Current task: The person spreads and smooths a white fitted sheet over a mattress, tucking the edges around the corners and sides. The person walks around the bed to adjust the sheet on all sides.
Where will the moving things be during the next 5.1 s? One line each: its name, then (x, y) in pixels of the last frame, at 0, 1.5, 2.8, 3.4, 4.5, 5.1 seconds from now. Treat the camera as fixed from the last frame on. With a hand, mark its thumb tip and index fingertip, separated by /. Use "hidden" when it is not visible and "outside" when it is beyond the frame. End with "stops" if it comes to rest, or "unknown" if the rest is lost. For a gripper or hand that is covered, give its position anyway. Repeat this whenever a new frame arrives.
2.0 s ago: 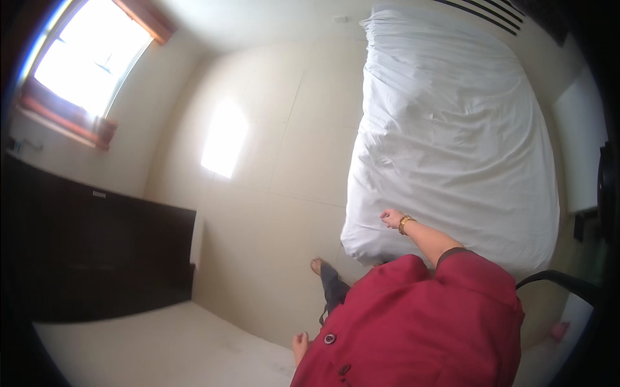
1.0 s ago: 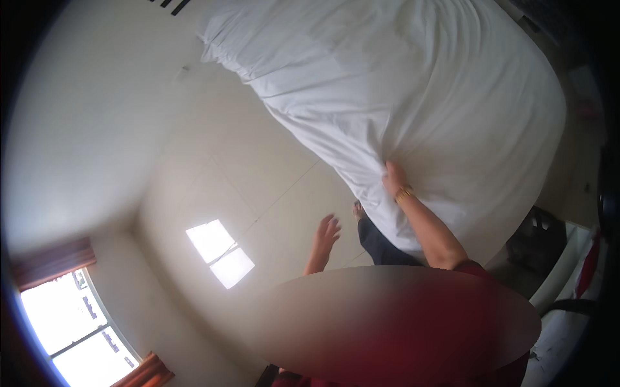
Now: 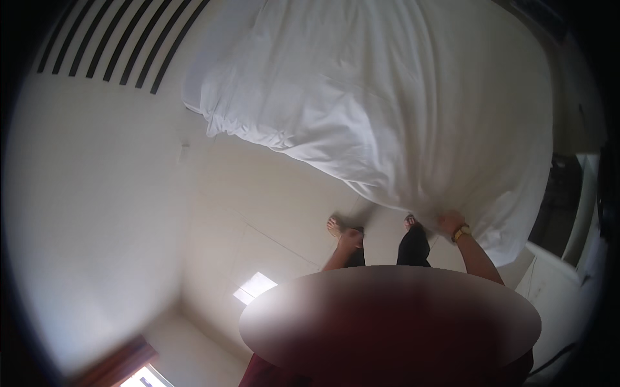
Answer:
white bed sheet: (387, 102) (288, 48) (287, 55) (308, 60) (331, 82) (337, 85)
left hand: (363, 234)/(358, 232) (214, 102)/(205, 100) (218, 95)/(211, 94) (199, 97)/(199, 103) (188, 102)/(187, 108) (188, 102)/(186, 109)
right hand: (443, 221)/(441, 220) (249, 116)/(257, 98) (262, 128)/(264, 128) (358, 222)/(356, 222) (391, 174)/(398, 174) (385, 168)/(386, 171)

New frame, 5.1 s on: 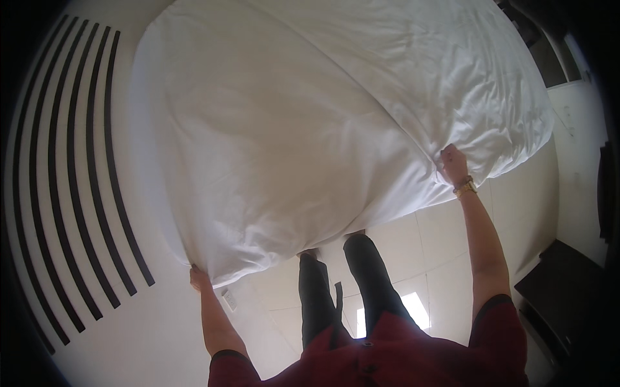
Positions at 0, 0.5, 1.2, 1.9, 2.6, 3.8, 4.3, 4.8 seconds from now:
white bed sheet: (339, 116) (341, 117) (299, 132) (248, 126) (286, 129) (324, 135) (312, 100) (308, 118)
left hand: (192, 263)/(196, 268) (195, 263)/(198, 268) (196, 265)/(201, 269) (201, 258)/(208, 262) (287, 278)/(286, 258) (264, 252)/(259, 250) (313, 252)/(311, 233) (289, 230)/(286, 214)
right hand: (441, 153)/(443, 154) (438, 151)/(440, 149) (484, 139)/(483, 135) (233, 218)/(233, 196) (284, 235)/(283, 224) (322, 239)/(328, 240) (321, 224)/(327, 222) (319, 235)/(324, 229)

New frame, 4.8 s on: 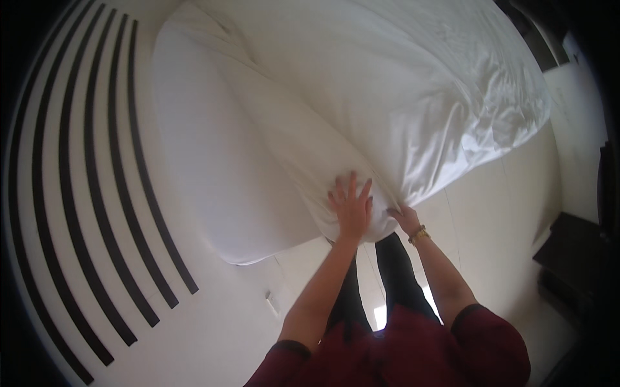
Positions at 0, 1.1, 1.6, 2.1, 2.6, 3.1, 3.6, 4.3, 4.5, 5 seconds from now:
white bed sheet: (378, 97) (380, 128) (378, 127) (371, 125) (369, 100) (389, 58) (447, 61) (443, 83) (440, 70) (468, 50)
left hand: (369, 203)/(367, 186) (337, 237)/(342, 238) (335, 237)/(333, 236) (335, 243)/(336, 247) (373, 204)/(360, 186) (367, 213)/(353, 190) (483, 145)/(475, 133) (508, 149)/(502, 153) (500, 145)/(492, 145) (541, 119)/(535, 113)
right hand: (390, 208)/(391, 204) (392, 203)/(394, 200) (382, 205)/(383, 202) (383, 213)/(386, 220) (391, 219)/(394, 221) (454, 301)/(453, 302) (521, 244)/(517, 245) (545, 142)/(541, 149) (543, 143)/(541, 150) (569, 131)/(568, 134)

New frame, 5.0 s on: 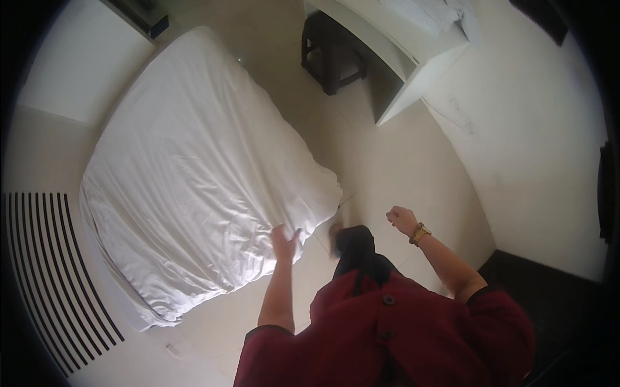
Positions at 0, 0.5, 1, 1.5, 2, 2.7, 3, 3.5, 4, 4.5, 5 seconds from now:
white bed sheet: (203, 184) (202, 178) (188, 166) (173, 160) (168, 130) (158, 148) (142, 149) (135, 156) (128, 173) stops
left hand: (292, 231)/(278, 228) (333, 220)/(330, 220) (322, 174)/(320, 181) (249, 107)/(246, 117) (203, 51)/(197, 62) (203, 53)/(209, 62) (177, 60)/(186, 63) (163, 71)/(171, 73) (123, 130)/(127, 133) (127, 130)/(132, 125) (138, 151)/(140, 149)
right hand: (386, 214)/(388, 217) (386, 143)/(390, 143) (340, 57)/(343, 59) (285, 19)/(290, 20) outside outside (184, 8)/(187, 8) (95, 93)/(96, 91) (90, 129)/(91, 129) (97, 172)/(96, 183) (98, 170)/(96, 183)

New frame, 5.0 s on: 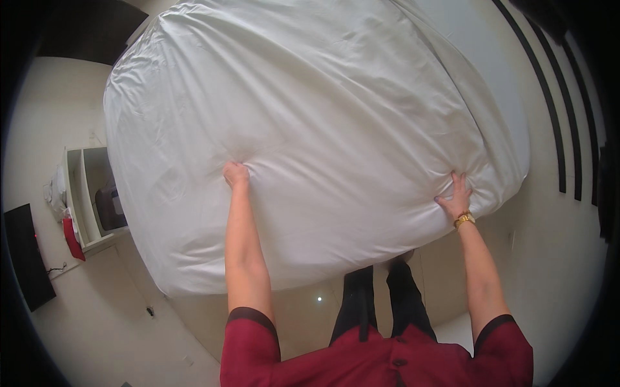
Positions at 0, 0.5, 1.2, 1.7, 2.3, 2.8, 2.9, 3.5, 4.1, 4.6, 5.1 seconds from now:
white bed sheet: (300, 145) (293, 136) (264, 167) (224, 182) (189, 191) (197, 176) (201, 178) (188, 193) (160, 187) (171, 187) (216, 161)
left hand: (238, 162)/(235, 166) (215, 176)/(212, 179) (264, 260)/(245, 255) unknown
right hand: (439, 200)/(453, 171) (442, 195)/(460, 177) (432, 186)/(454, 168) (259, 248)/(260, 226) unknown

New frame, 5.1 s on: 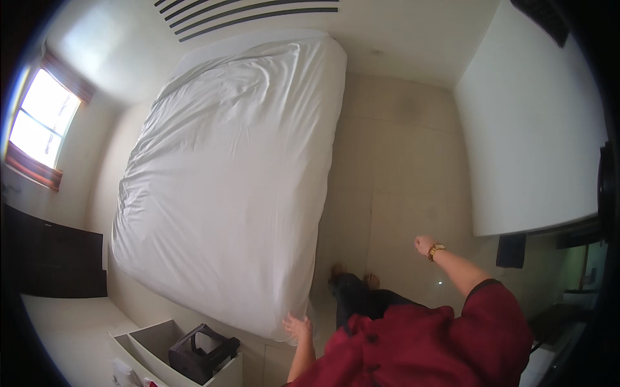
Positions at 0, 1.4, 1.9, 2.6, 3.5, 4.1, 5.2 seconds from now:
white bed sheet: (232, 179) (258, 99) (261, 100) (264, 109) (267, 92) (274, 127) (286, 142)
left hand: (308, 318)/(288, 313) (325, 76)/(312, 73) (323, 63)/(315, 64) (332, 73)/(331, 78) (320, 89)/(326, 92) (350, 100)/(348, 108) (326, 103)/(320, 100)
right hand: (415, 244)/(417, 245) (343, 46)/(341, 45) (330, 45)/(327, 45) (336, 66)/(334, 62) (365, 79)/(360, 81) (369, 97)/(369, 103) unknown

